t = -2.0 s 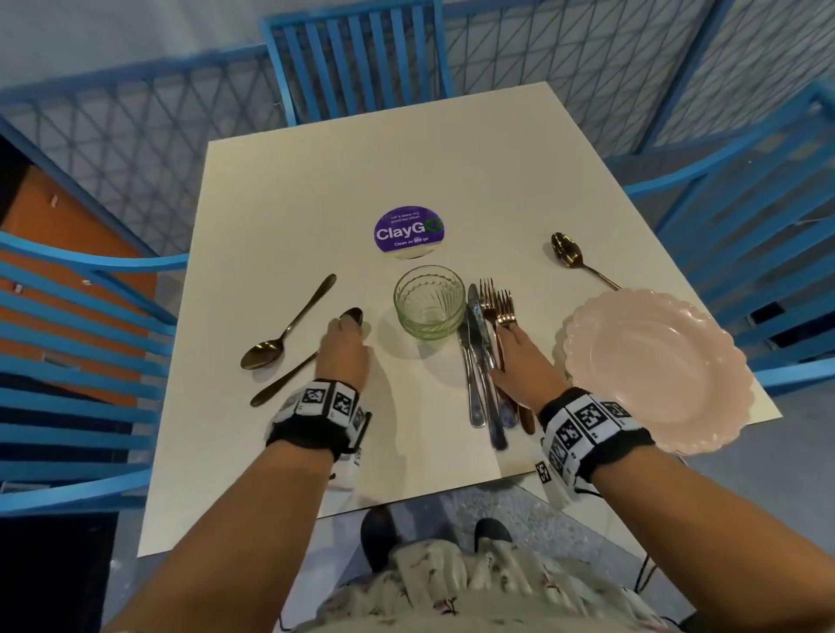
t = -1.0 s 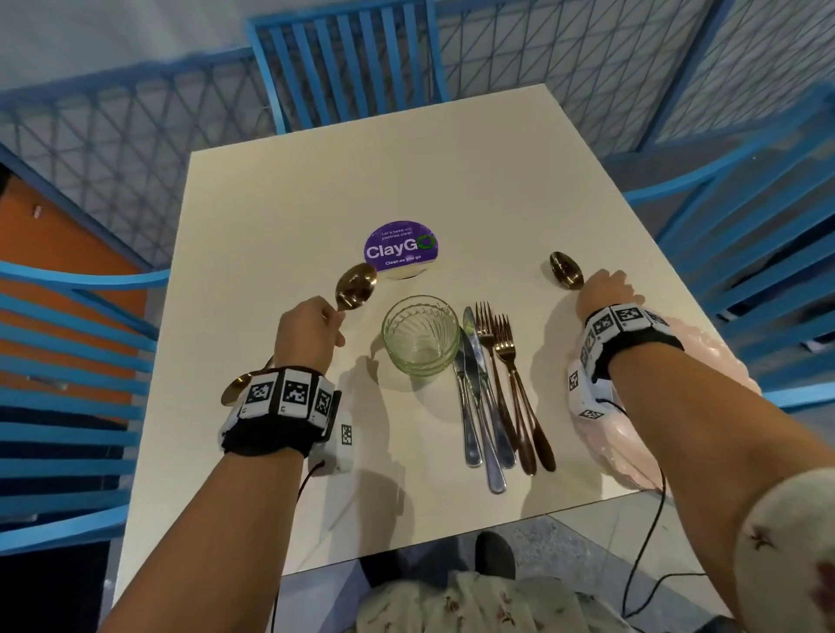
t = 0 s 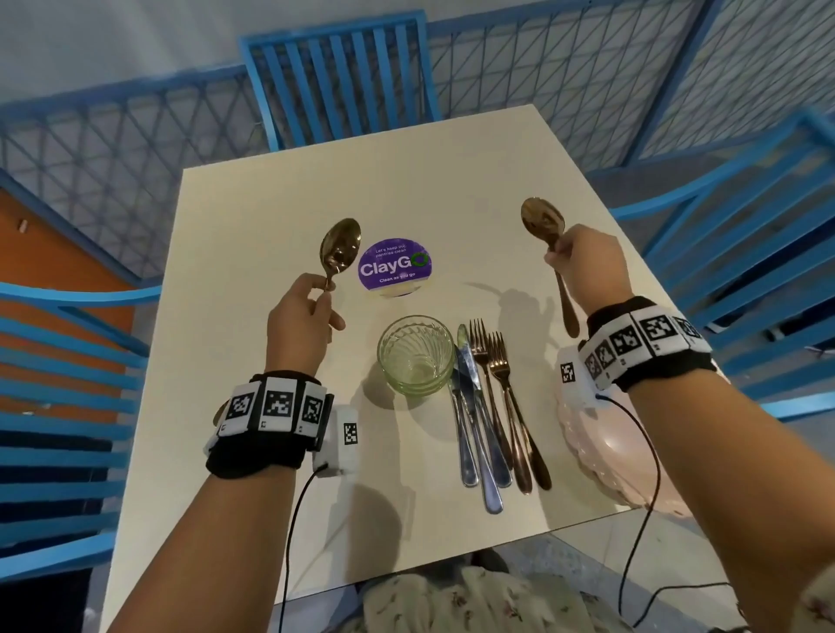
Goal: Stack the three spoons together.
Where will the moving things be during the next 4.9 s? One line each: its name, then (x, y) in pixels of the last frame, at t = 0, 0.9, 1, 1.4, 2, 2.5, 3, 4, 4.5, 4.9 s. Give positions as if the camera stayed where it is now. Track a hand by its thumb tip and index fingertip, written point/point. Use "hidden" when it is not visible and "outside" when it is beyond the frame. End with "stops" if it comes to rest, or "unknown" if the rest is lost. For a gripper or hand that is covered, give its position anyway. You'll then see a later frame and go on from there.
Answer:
copper spoon: (327, 281) (350, 356) (297, 355) (136, 409) (103, 399) (273, 415) (361, 435) (367, 448) stops
copper spoon: (557, 261) (358, 341) (314, 342) (138, 404) (105, 391) (277, 409) (366, 432) (372, 448) stops
copper spoon: (260, 386) (260, 386) (260, 386) (264, 375) (263, 372) (332, 409) (381, 440) (380, 425) stops
pink scalloped plate: (626, 444) (626, 444) (626, 444) (626, 444) (626, 444) (626, 444) (626, 444) (626, 444) (626, 444) (665, 432)
left hand: (322, 292)/(336, 288) (354, 335)/(374, 352) (307, 346)/(327, 361) (158, 402)/(170, 413) (118, 394)/(133, 397) (287, 408)/(291, 413) (369, 433)/(369, 436) (398, 408)/(383, 425) (564, 421)/(537, 396) (571, 430)/(560, 421)
right hand: (549, 249)/(559, 245) (358, 319)/(363, 326) (340, 313)/(329, 320) (283, 380)/(263, 359) (266, 369)/(260, 367) (321, 390)/(329, 399) (382, 419)/(385, 420) (414, 445)/(411, 425) (636, 410)/(642, 385) (714, 443)/(740, 416)

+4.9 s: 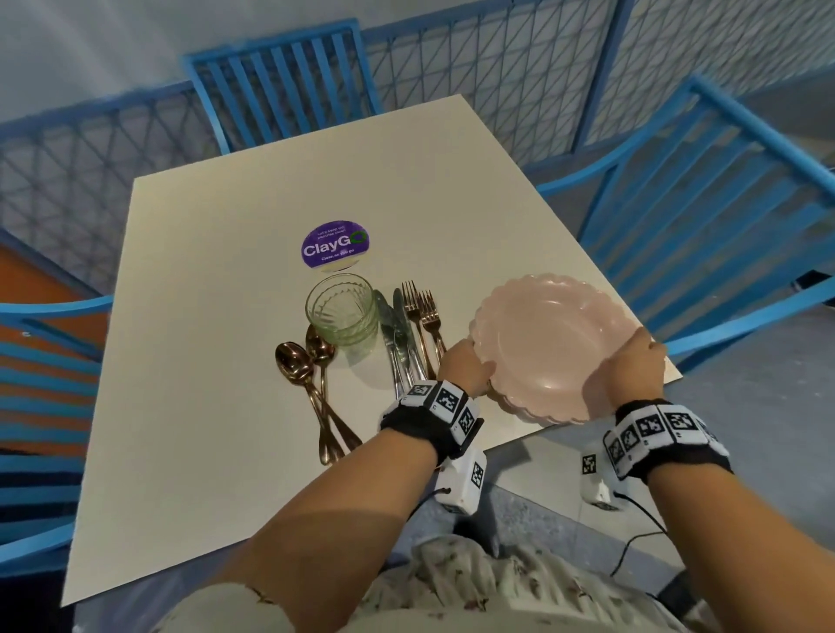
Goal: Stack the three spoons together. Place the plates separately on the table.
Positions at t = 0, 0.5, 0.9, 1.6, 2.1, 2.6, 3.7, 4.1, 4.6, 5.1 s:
pink scalloped plate: (556, 346) (467, 247) (311, 250) (255, 259) (262, 249) (265, 253) (290, 215) (339, 194) (487, 196) (498, 225)
pink scalloped plate: (556, 351) (466, 252) (307, 256) (154, 313) (174, 319) (174, 316) (168, 312) stops
pink scalloped plate: (556, 348) (460, 251) (284, 256) (208, 267) (216, 252) (223, 255) (264, 212) (272, 204) (318, 198) (325, 202)
left hand: (491, 365)/(485, 361) (349, 255)/(371, 247) (165, 274)/(185, 261) (51, 333)/(74, 328) (112, 359)/(130, 363) (120, 365)/(133, 361) (169, 211)/(202, 213) (190, 195)/(236, 200) (247, 192)/(262, 195) (257, 196)/(270, 198)
right hand: (617, 363)/(640, 339) (533, 251)/(557, 222) (356, 245)/(388, 212) (254, 251)/(282, 232) (261, 237)/(289, 217) (266, 238)/(290, 219) (326, 205)/(362, 191) (389, 177)/(389, 196) (505, 233)/(506, 229) (515, 254)/(517, 263)

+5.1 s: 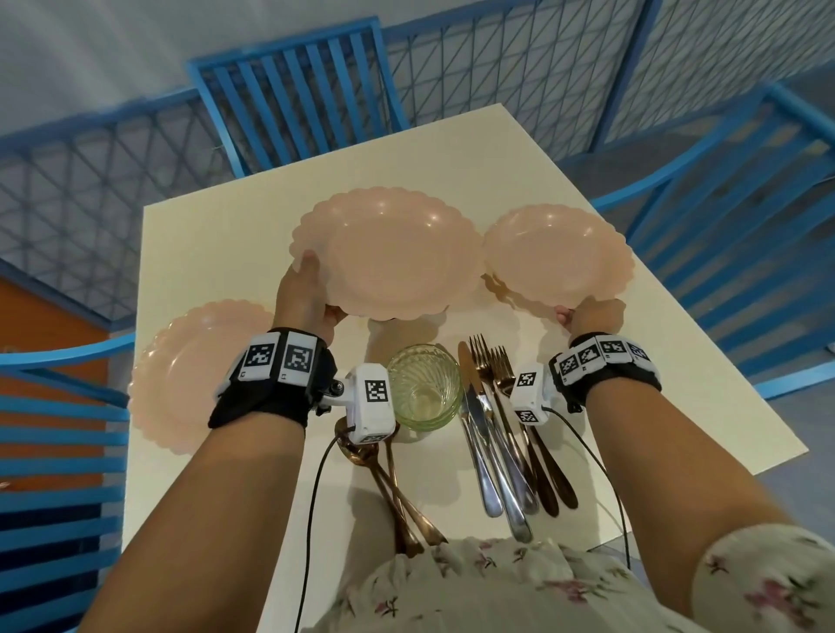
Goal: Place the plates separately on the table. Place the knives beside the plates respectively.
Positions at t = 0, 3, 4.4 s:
pink scalloped plate: (388, 253) hidden (336, 187)

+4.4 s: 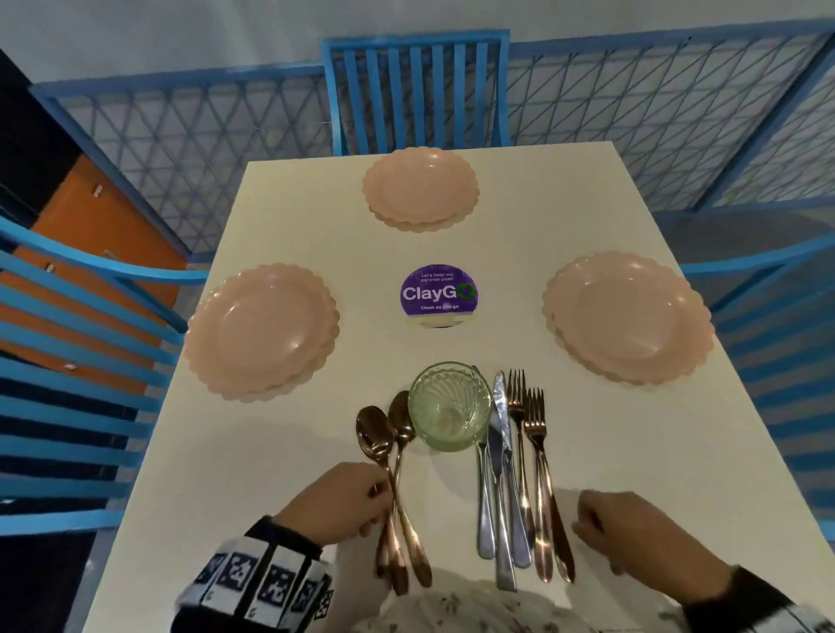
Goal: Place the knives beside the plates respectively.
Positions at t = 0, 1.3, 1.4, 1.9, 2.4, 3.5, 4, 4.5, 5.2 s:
silver table knife: (501, 496) (503, 462) (505, 455) (514, 443) (544, 396) (525, 289) (571, 213) (580, 237) (573, 246)
silver table knife: (485, 489) (489, 454) (490, 450) (508, 445) (537, 394) (438, 251) (441, 233) (454, 240) (457, 249)
silver table knife: (510, 470) (504, 450) (507, 445) (512, 440) (543, 390) (443, 247) (444, 231) (457, 239) (459, 248)

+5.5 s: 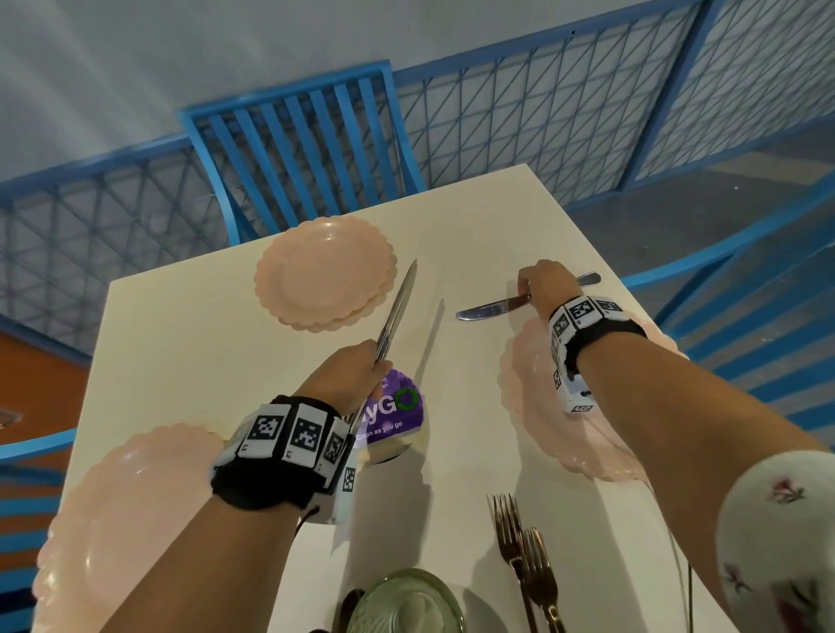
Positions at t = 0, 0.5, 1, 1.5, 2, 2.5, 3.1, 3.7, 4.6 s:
silver table knife: (384, 342) (394, 342) (392, 347) (392, 351) (391, 353) (389, 360) (368, 354) (319, 383) (75, 583)
silver table knife: (386, 341) (396, 340) (395, 345) (394, 350) (393, 352) (393, 359) (372, 353) (330, 387) (240, 574)
left hand: (386, 355)/(380, 374) (394, 356)/(389, 373) (394, 359)/(387, 377) (395, 362)/(386, 378) (395, 364)/(387, 381) (397, 367)/(389, 386) (377, 362)/(371, 386) (344, 386)/(351, 411) (66, 609)/(94, 618)
right hand: (533, 292)/(527, 286) (544, 293)/(535, 291) (546, 294)/(537, 292) (546, 292)/(542, 291) (550, 293)/(545, 292) (550, 292)/(543, 290) (493, 287)/(485, 284) (367, 421)/(363, 397) (243, 597)/(216, 583)

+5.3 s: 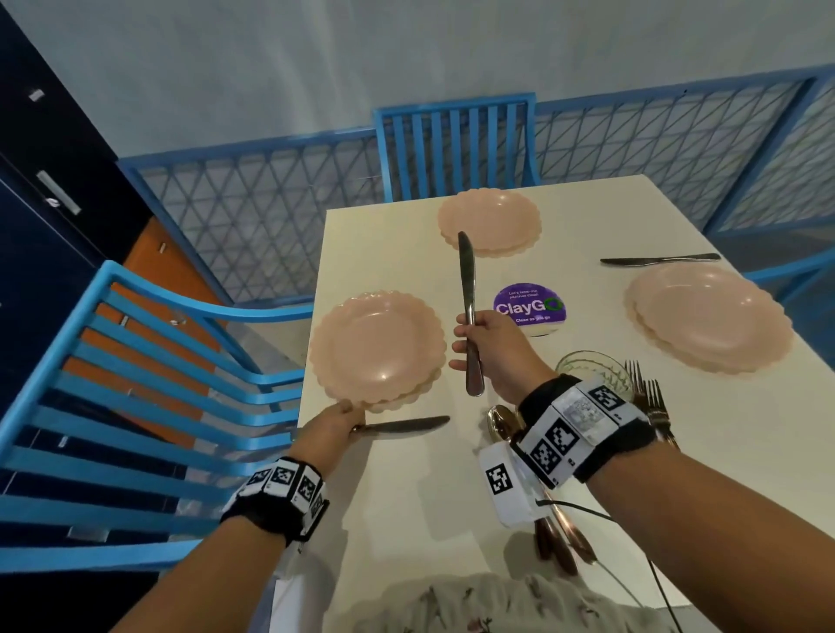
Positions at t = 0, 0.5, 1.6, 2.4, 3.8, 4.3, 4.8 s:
silver table knife: (372, 428) (379, 417) (394, 419) (393, 412) (420, 422) stops
silver table knife: (470, 313) (463, 309) (465, 310) (467, 314) (453, 320) (454, 308) (445, 240)
left hand: (362, 429)/(361, 427) (377, 423)/(377, 420) (360, 441)/(371, 424) (359, 436)/(365, 429) (406, 335)/(412, 346) (456, 307)/(468, 320) (434, 236)/(456, 261)
right hand: (462, 327)/(453, 317) (456, 322)/(447, 314) (459, 321)/(452, 315) (461, 325)/(454, 318) (454, 337)/(444, 329) (457, 333)/(441, 341) (594, 262)/(569, 252)

